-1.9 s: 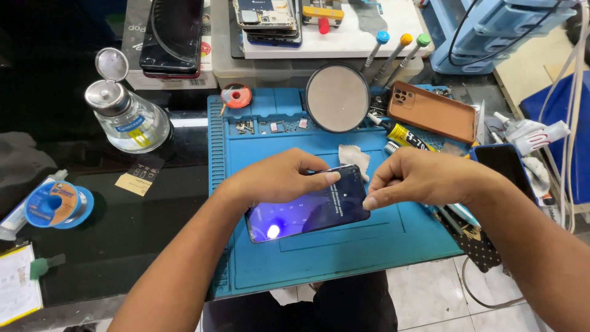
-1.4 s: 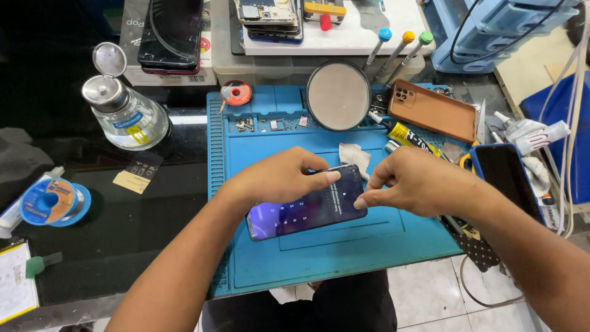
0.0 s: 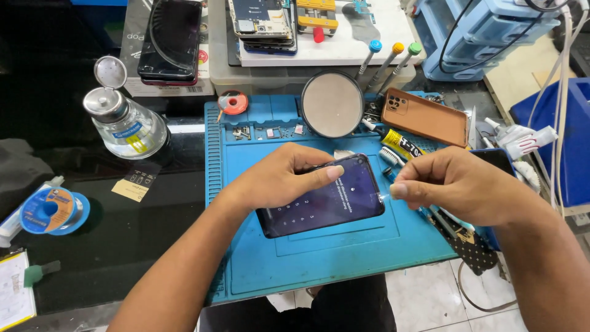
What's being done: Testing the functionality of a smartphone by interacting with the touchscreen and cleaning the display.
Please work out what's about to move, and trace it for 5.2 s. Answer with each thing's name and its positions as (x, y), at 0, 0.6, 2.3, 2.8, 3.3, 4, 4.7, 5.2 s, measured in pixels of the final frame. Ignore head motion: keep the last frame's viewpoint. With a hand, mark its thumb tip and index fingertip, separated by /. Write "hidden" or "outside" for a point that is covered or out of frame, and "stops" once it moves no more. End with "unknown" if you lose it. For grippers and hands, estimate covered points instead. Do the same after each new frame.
smartphone with purple lock screen: (320, 197) (328, 207) (313, 164) (316, 163) (322, 172) (327, 182) stops
small piece of clear tape: (384, 196) (391, 212) hidden hidden hidden hidden hidden hidden
left hand: (341, 170)/(302, 180) (342, 181)/(331, 202) (310, 121)/(321, 134) (310, 119)/(319, 140) (323, 130)/(323, 152) (335, 142)/(340, 163) (335, 141)/(331, 168) (337, 144)/(342, 163)
right hand: (394, 191)/(397, 203) (401, 205)/(406, 217) unknown

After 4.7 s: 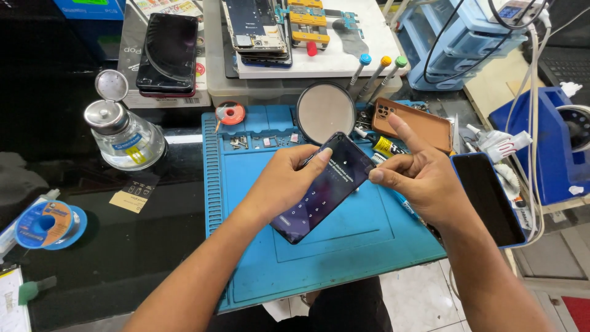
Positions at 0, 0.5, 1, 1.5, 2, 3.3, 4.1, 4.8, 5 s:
smartphone with purple lock screen: (320, 188) (321, 187) (320, 186) (321, 180) (324, 184) (323, 170) (319, 174) (319, 171) (322, 175)
left hand: (330, 150)/(326, 176) (332, 153)/(336, 171) (330, 150)/(339, 155) (322, 142)/(334, 151) (325, 141)/(334, 149) (283, 119)/(335, 137) (281, 117)/(324, 139) (282, 120)/(328, 131) (289, 122)/(334, 134)
right hand: (374, 173)/(391, 118) (366, 171)/(401, 119) (360, 157)/(368, 116) (385, 142)/(369, 137) (381, 154)/(378, 163) unknown

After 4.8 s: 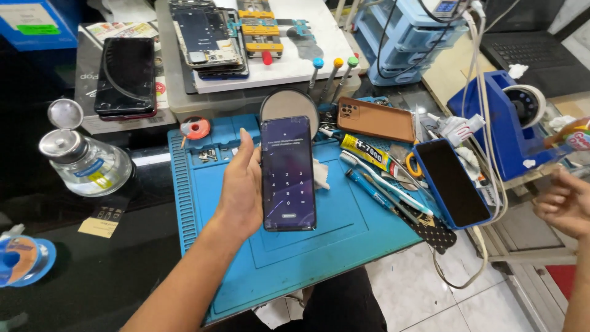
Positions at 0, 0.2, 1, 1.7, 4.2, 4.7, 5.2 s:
smartphone with purple lock screen: (288, 174) (291, 177) (306, 186) (304, 183) (277, 163) (275, 163) (285, 169)
left hand: (245, 130)/(293, 135) (251, 131)/(299, 137) (311, 179)/(308, 160) (308, 178)/(305, 157) (267, 143)/(269, 142) (261, 142)/(267, 143) (292, 156)/(287, 147)

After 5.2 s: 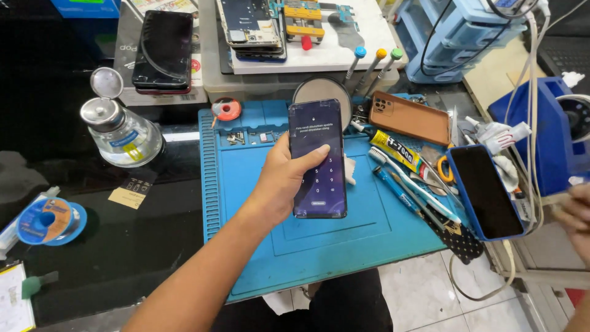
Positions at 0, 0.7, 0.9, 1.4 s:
smartphone with purple lock screen: (317, 160) (321, 170) (321, 168) (330, 177)
left hand: (327, 148)/(320, 137) (333, 159)/(324, 146) (330, 159)/(321, 145) (340, 164)/(337, 148)
right hand: (545, 193)/(559, 152) (341, 224)/(338, 155) (332, 224)/(348, 147) (353, 235)/(341, 159)

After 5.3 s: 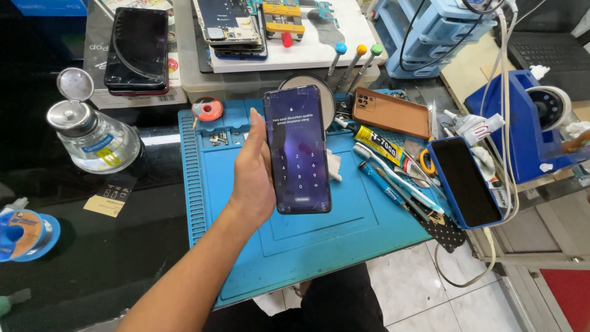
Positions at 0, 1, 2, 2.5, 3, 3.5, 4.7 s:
smartphone with purple lock screen: (298, 150) (305, 154) (307, 157) (318, 175) (319, 176) (318, 176) (316, 169)
small piece of clear tape: hidden hidden (562, 186) (366, 200) (338, 201) (335, 201) hidden
left hand: (254, 108)/(305, 120) (267, 115)/(312, 118) (271, 117)/(311, 116) (293, 127)/(333, 147) (298, 126)/(332, 149) (296, 126)/(333, 141) (327, 150)/(318, 144)

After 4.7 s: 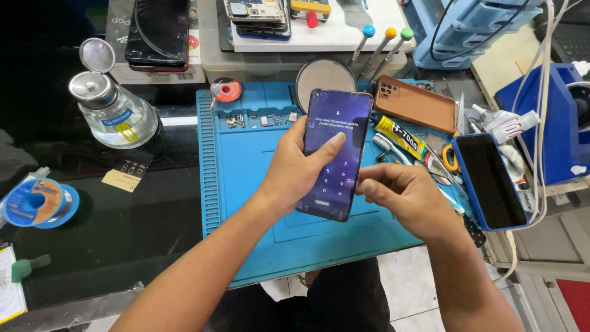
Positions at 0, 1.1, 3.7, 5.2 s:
smartphone with purple lock screen: (334, 155) (344, 170) (320, 142) (328, 150)
left hand: (347, 135)/(338, 129) (348, 143)/(354, 142) (267, 94)/(316, 90) (314, 110)/(325, 109)
right hand: (366, 182)/(356, 174) (348, 196)/(347, 207) outside outside

